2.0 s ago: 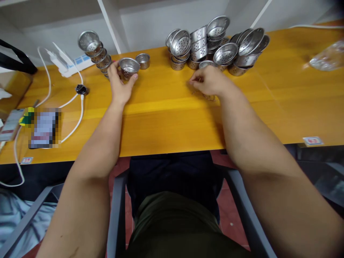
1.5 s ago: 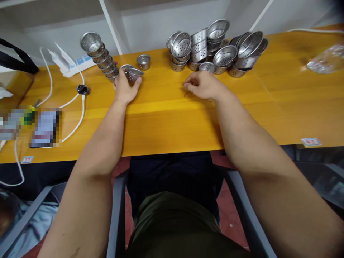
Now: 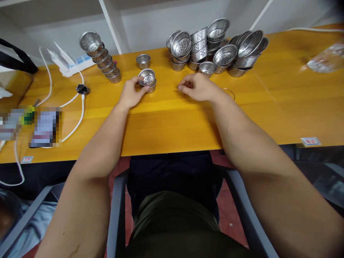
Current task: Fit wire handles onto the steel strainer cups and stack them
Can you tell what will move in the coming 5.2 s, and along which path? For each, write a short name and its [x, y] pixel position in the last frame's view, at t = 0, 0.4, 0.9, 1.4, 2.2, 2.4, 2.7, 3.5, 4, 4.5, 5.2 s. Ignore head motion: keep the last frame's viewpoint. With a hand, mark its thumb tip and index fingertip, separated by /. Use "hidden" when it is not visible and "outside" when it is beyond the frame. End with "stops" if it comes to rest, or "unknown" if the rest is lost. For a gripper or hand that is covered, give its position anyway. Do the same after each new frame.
steel strainer cup: [147, 77] [147, 78] [149, 79] [145, 78] [134, 77] [136, 77] [136, 75] [136, 68] stops
steel strainer cup: [150, 87] [150, 86] [151, 88] [147, 86] [137, 85] [138, 85] [138, 83] [137, 74] stops
steel strainer cup: [143, 61] [143, 61] [143, 61] [143, 61] [142, 62] [145, 61] [154, 72] [156, 87] [157, 85] [153, 83] [130, 65]
curved wire handle: hidden hidden hidden hidden hidden hidden hidden [161, 86] [162, 84] [171, 76] [178, 99]
left hand: [148, 89]/[145, 80] [155, 89]/[149, 72] [153, 89]/[151, 86] [151, 87]/[147, 84] [145, 80]/[131, 75] [145, 80]/[131, 72] unknown
right hand: [174, 90]/[177, 90] [172, 91]/[176, 91] [171, 91]/[176, 91] [167, 92]/[171, 92] [142, 78]/[143, 73] [140, 78]/[145, 76] [147, 85]/[155, 84] [154, 85]/[163, 89] [152, 79]/[165, 85] [168, 67]/[175, 76] [171, 90]/[173, 91]

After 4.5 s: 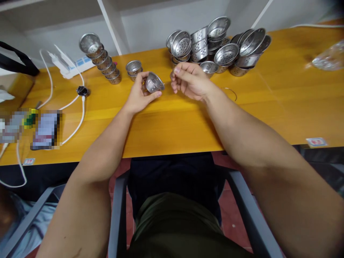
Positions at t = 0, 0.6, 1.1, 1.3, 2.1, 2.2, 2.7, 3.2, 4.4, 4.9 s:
steel strainer cup: [154, 83] [130, 66] [130, 58] [130, 59] stops
steel strainer cup: [181, 44] [181, 44] [181, 44] [181, 44] [181, 44] [181, 44] [184, 44] [183, 49] [189, 44] [185, 59]
steel strainer cup: hidden hidden hidden hidden hidden hidden hidden hidden [181, 52] [179, 65]
curved wire handle: [171, 77] [179, 99] [186, 103] stops
left hand: [157, 98]/[151, 76] [135, 69]/[127, 62] [155, 81]/[154, 66] [151, 78]/[149, 59] [137, 67]/[120, 56] [138, 63]/[118, 55] [157, 70]/[149, 45] [162, 82]/[160, 69] [163, 90]/[161, 64] [163, 90]/[161, 68]
right hand: [168, 67]/[176, 76] [171, 90]/[174, 91] [170, 93]/[169, 95] [169, 93]/[169, 94] [173, 73]/[174, 58] [176, 68]/[179, 54] [174, 65]/[181, 50] [183, 71]/[182, 62] [178, 58]/[187, 61] [188, 74]/[185, 60]

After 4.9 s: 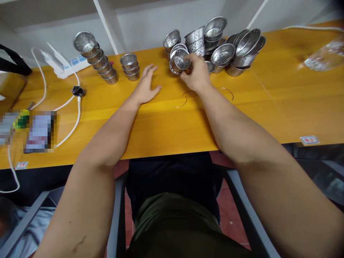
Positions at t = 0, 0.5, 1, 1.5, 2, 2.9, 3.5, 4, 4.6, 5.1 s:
steel strainer cup: [131, 70] [131, 70] [131, 70] [131, 70] [131, 70] [131, 70] [131, 70] [131, 70] [131, 70] [144, 74]
steel strainer cup: [133, 76] [133, 76] [133, 76] [133, 76] [133, 76] [133, 76] [133, 76] [133, 76] [133, 76] [145, 79]
steel strainer cup: [128, 61] [128, 61] [128, 61] [128, 61] [128, 61] [128, 61] [128, 61] [128, 61] [128, 61] [140, 68]
steel strainer cup: [182, 59] [162, 80] [153, 72] [167, 79] [162, 76] [167, 77] [166, 79] [137, 50] [125, 55] [135, 59]
steel strainer cup: [176, 65] [163, 67] [165, 72] hidden hidden hidden hidden [185, 71] stops
curved wire handle: hidden hidden hidden hidden [166, 79] [169, 73] [171, 75] [176, 70] [170, 84] [170, 84]
left hand: [160, 90]/[158, 68] [164, 96]/[160, 63] [158, 85]/[150, 63] [172, 93]/[170, 68] [170, 89]/[165, 69] [173, 91]/[168, 61] [169, 95]/[166, 71] [146, 68]/[126, 42] [130, 60]/[118, 52] [143, 64]/[128, 48]
right hand: [185, 74]/[182, 60] [163, 88]/[161, 70] [161, 83]/[164, 73] [160, 82]/[164, 75] [159, 85]/[162, 83] [161, 76]/[162, 66] [160, 74]/[165, 72] [172, 71]/[177, 70] [165, 90]/[171, 87] [167, 90]/[168, 87]

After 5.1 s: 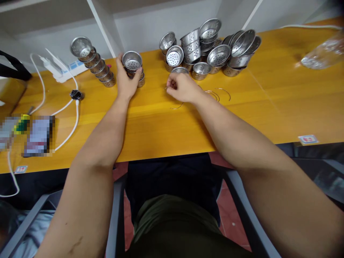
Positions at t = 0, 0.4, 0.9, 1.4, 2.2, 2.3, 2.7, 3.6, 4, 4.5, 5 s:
steel strainer cup: [140, 77] [134, 74] [131, 74] [126, 74] stops
steel strainer cup: [141, 82] [135, 80] [133, 80] [129, 81] stops
steel strainer cup: [135, 72] [130, 69] [127, 69] [124, 69] stops
steel strainer cup: [132, 62] [125, 60] [120, 61] stops
steel strainer cup: [179, 72] [179, 72] [176, 75] [165, 79] [165, 86] [164, 86] [163, 85] [115, 53] [116, 53] stops
curved wire handle: [167, 86] [185, 97] hidden hidden hidden hidden hidden hidden hidden hidden hidden
curved wire handle: hidden hidden hidden hidden [167, 80] [166, 79] [171, 78] [169, 86] [172, 99] stops
left hand: [140, 67]/[125, 52] [131, 63]/[120, 56] [144, 63]/[123, 43] [167, 95]/[164, 64] [170, 97]/[168, 77] [170, 97]/[168, 78] [168, 95]/[165, 76] [120, 54]/[106, 51] [120, 53]/[114, 54] [123, 63]/[118, 53] [155, 70]/[150, 65]
right hand: [164, 92]/[165, 89] [186, 95]/[187, 92] [173, 81]/[173, 80] [159, 87]/[164, 84] [157, 77]/[163, 80] [157, 77]/[163, 80] [160, 71]/[165, 73] [167, 85]/[167, 86] [169, 96]/[170, 94] [166, 84]/[170, 85] [193, 76]/[196, 56]

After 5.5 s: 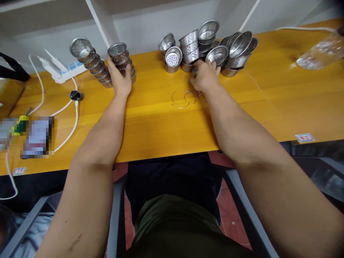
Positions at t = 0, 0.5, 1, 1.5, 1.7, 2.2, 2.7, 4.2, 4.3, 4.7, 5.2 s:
steel strainer cup: [197, 70] [196, 68] [177, 68] [162, 80] [163, 80] [163, 78] [163, 78] hidden [116, 43] stops
curved wire handle: hidden hidden hidden hidden [166, 79] [168, 78] [167, 76] [171, 85] [169, 91] stops
left hand: [126, 65]/[121, 56] [128, 59]/[113, 53] [153, 76]/[144, 45] [167, 94]/[164, 69] [166, 94]/[166, 68] [166, 93]/[164, 67] [166, 92]/[162, 66] unknown
right hand: [193, 78]/[194, 67] [195, 73]/[190, 72] [169, 76]/[174, 72] [153, 80]/[164, 84] [154, 83]/[165, 86] [157, 81]/[169, 83] [157, 81]/[167, 83] [169, 85]/[172, 85] [173, 78]/[175, 79] [188, 73]/[187, 63] [188, 74]/[188, 69]

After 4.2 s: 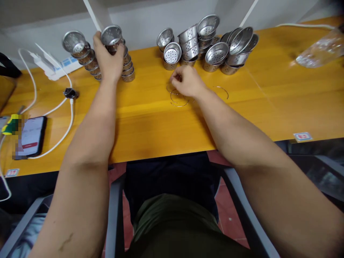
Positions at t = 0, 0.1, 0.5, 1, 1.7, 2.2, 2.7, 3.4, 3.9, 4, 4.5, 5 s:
steel strainer cup: [172, 54] [172, 54] [172, 54] [172, 54] [173, 55] [158, 76] [156, 74] [162, 76] [161, 75] [160, 72] [151, 69] [117, 89]
steel strainer cup: [170, 65] [170, 65] [170, 65] [170, 65] [170, 66] [157, 86] stops
curved wire handle: hidden hidden hidden hidden hidden hidden [162, 74] [166, 68] [168, 67] [173, 64] [181, 71] [178, 87]
right hand: [168, 83]/[171, 83] [172, 76]/[173, 77] [187, 70]/[186, 60] [187, 72]/[187, 66] [172, 78]/[175, 76] [160, 87]/[160, 82] [156, 82]/[160, 79] [160, 68]/[160, 68] [160, 64]/[160, 67] [167, 55]/[166, 57] [176, 74]/[181, 72] [173, 80]/[179, 80]

